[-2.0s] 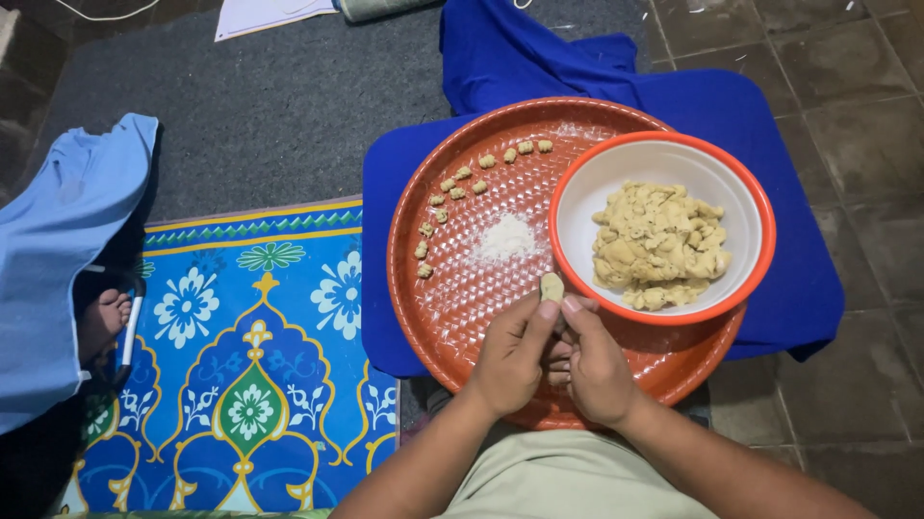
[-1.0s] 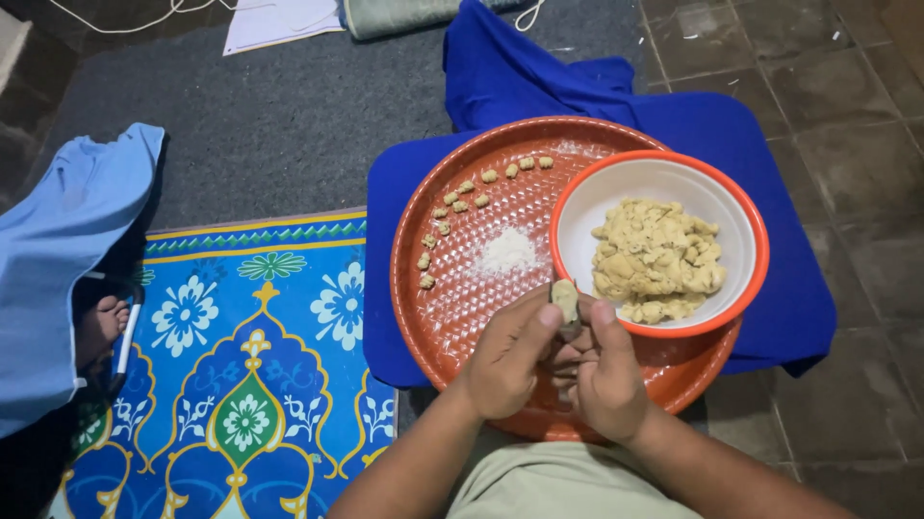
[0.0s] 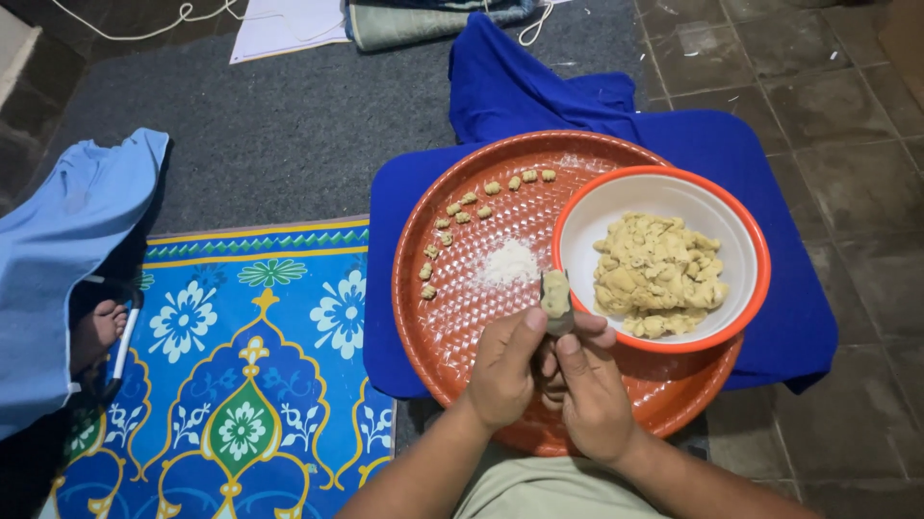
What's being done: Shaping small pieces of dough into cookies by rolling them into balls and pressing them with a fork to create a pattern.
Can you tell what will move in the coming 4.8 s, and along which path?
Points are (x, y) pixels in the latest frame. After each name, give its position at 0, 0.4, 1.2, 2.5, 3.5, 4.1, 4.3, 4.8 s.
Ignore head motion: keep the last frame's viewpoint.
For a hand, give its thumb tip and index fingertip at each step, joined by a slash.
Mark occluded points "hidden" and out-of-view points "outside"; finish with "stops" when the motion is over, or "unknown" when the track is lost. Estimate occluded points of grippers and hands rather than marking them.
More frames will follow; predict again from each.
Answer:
metal fork: (559, 329) (559, 331) (556, 331) (546, 330) (541, 357) (555, 356) stops
small dough piece: (556, 293) (553, 294) (550, 294) (541, 297) (513, 325) (526, 333) stops
left hand: (536, 312)/(593, 323) (546, 314)/(590, 333) (541, 315)/(580, 332) (537, 322)/(573, 338) (505, 352)/(523, 326) (507, 347)/(530, 313) (508, 346)/(524, 323) (496, 327)/(513, 322)
right hand: (572, 342)/(549, 372) (565, 348)/(540, 370) (562, 350)/(533, 346) (554, 355)/(522, 345) (559, 358)/(561, 402) (574, 356)/(582, 404) (575, 358)/(584, 406) (570, 353)/(576, 398)

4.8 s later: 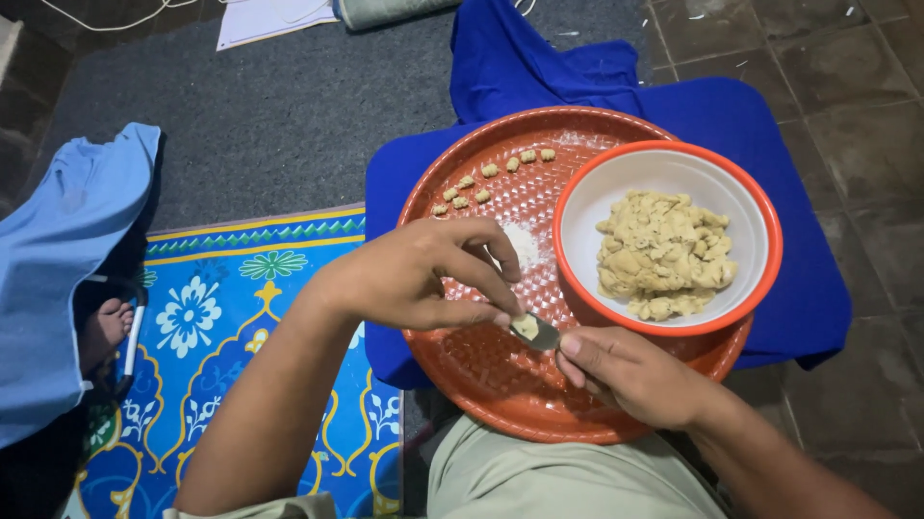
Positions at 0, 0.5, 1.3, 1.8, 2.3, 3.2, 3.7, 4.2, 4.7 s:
metal fork: (553, 340) (547, 331) (553, 305) (551, 314) (563, 301) (564, 311) (564, 307) (570, 296) (563, 304)
small dough piece: (525, 326) (528, 319) (528, 279) (519, 283) (546, 265) (550, 273) (548, 267) (553, 257) (540, 266)
left hand: (492, 317)/(510, 312) (506, 319)/(525, 308) (524, 302)/(533, 295) (526, 318)/(539, 264) (575, 288)/(601, 285) (558, 295)/(594, 313) (563, 286)/(598, 307) (566, 295)/(580, 308) (402, 362)/(372, 362)
right hand: (572, 339)/(580, 385) (566, 329)/(575, 375) (572, 309)/(575, 356) (571, 312)/(574, 361) (587, 313)/(577, 355) (577, 314)/(556, 359) (577, 314)/(553, 354) (580, 314)/(565, 341) (576, 321)/(553, 340)

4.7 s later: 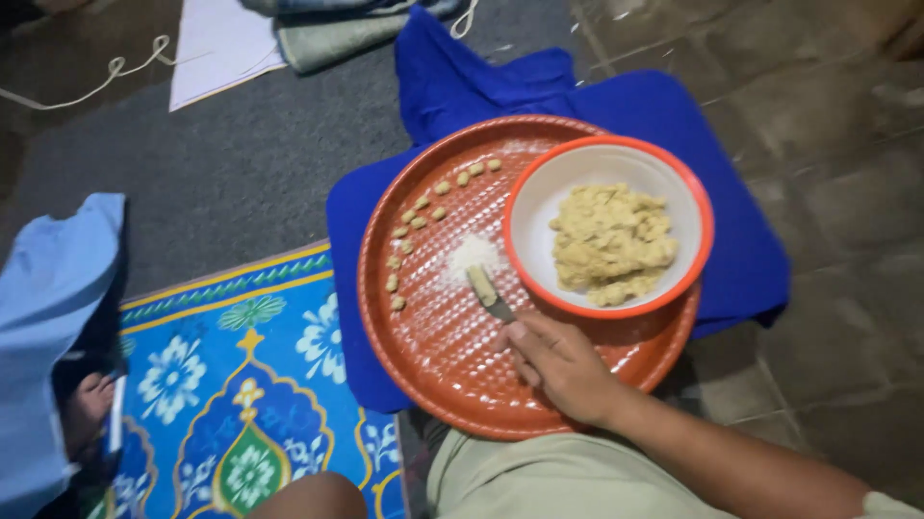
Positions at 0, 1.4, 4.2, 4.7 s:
metal fork: (507, 317) (506, 329) (512, 362) (517, 364)
small dough piece: (481, 284) (478, 296) (502, 312) (506, 312)
left hand: (319, 395)/(288, 399) (297, 444)/(190, 400) (514, 397)/(521, 398) (519, 401)/(526, 404)

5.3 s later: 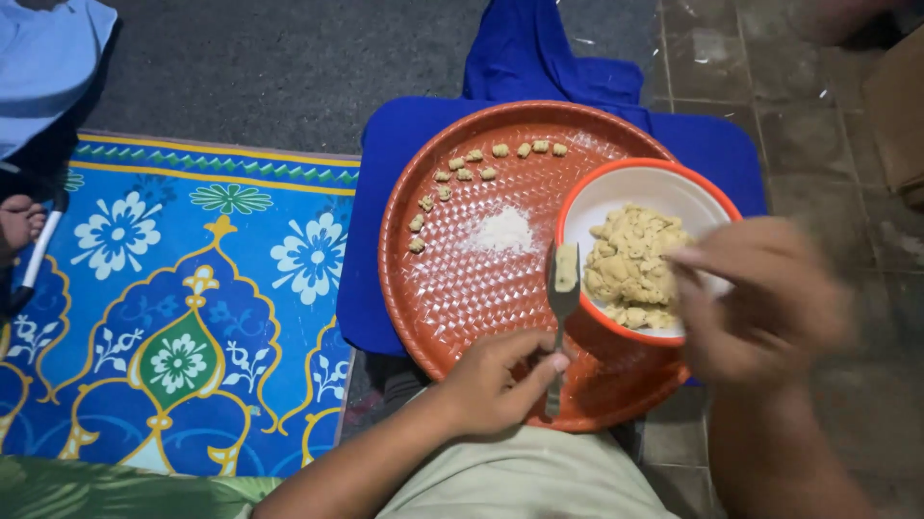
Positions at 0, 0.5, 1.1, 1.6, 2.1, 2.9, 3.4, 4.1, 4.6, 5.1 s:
metal fork: (560, 332) (550, 308) (551, 305) (552, 328) (555, 337) (559, 346) (557, 348) (558, 358) (556, 356) (544, 350)
small dough piece: (566, 267) (547, 249) (558, 266) (559, 268) (565, 274) (573, 281) (571, 279) (575, 282) (578, 284) (557, 273)
left hand: (555, 364)/(563, 362) (550, 349)/(556, 322) (541, 355)/(561, 322) (555, 341)/(568, 324) (558, 349)/(573, 343) (561, 359)/(574, 354) (561, 359)/(572, 357) (559, 366)/(574, 360) (560, 366)/(575, 359) (549, 350)/(563, 346)
right hand: (699, 292)/(708, 287) (547, 304)/(566, 236) (545, 314)/(563, 238) (558, 313)/(557, 243) (563, 303)/(566, 263) (570, 308)/(584, 275) (568, 293)/(585, 282) (584, 284)/(594, 285) (603, 288)/(598, 273) (601, 297)/(568, 272)

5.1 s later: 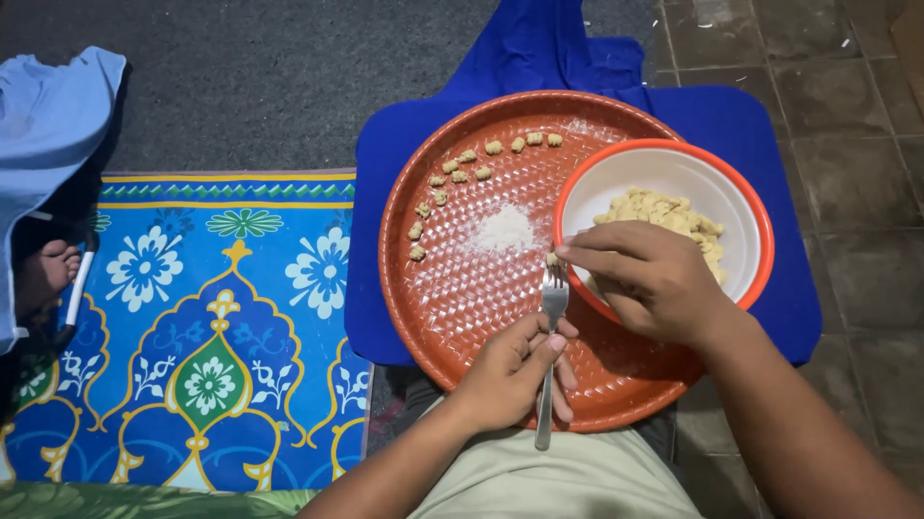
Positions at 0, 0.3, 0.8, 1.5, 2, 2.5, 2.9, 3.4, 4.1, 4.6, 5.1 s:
small dough piece: (554, 259) (558, 260) (565, 261) (585, 265) (584, 258) (546, 174) (501, 161) (489, 166) hidden hidden hidden
left hand: (555, 340)/(571, 334) (555, 340)/(569, 334) (563, 348)/(579, 341) (570, 360)/(584, 350) (570, 359)/(584, 349) (566, 355)/(583, 346) stops
right hand: (604, 280)/(564, 258) (601, 284)/(557, 261) (587, 287)/(571, 260) (590, 282)/(593, 260) (595, 272)/(593, 255) (550, 182)/(554, 178) (512, 169)/(511, 157) (507, 165)/(502, 158) stops

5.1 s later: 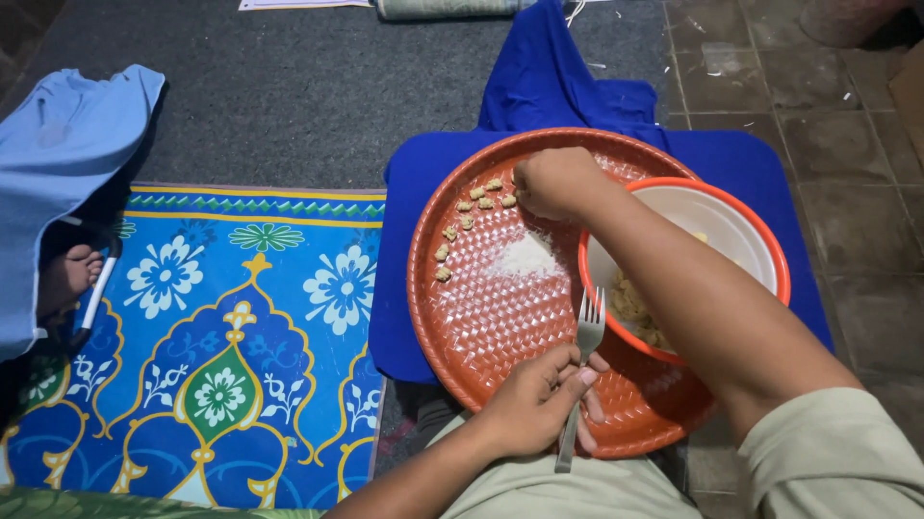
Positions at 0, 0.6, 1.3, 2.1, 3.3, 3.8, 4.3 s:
metal fork: (582, 369) (578, 364) (559, 337) (566, 347) (582, 350) stops
left hand: (587, 376)/(601, 370) (583, 372)/(597, 365) (565, 339)/(578, 332) (574, 349)/(588, 344) (589, 350)/(605, 347) stops
right hand: (528, 193)/(531, 190) (538, 183)/(540, 163) (681, 266)/(667, 251) (678, 292)/(675, 277) (705, 285)/(703, 273) (705, 290)/(699, 270) (711, 294)/(715, 286)

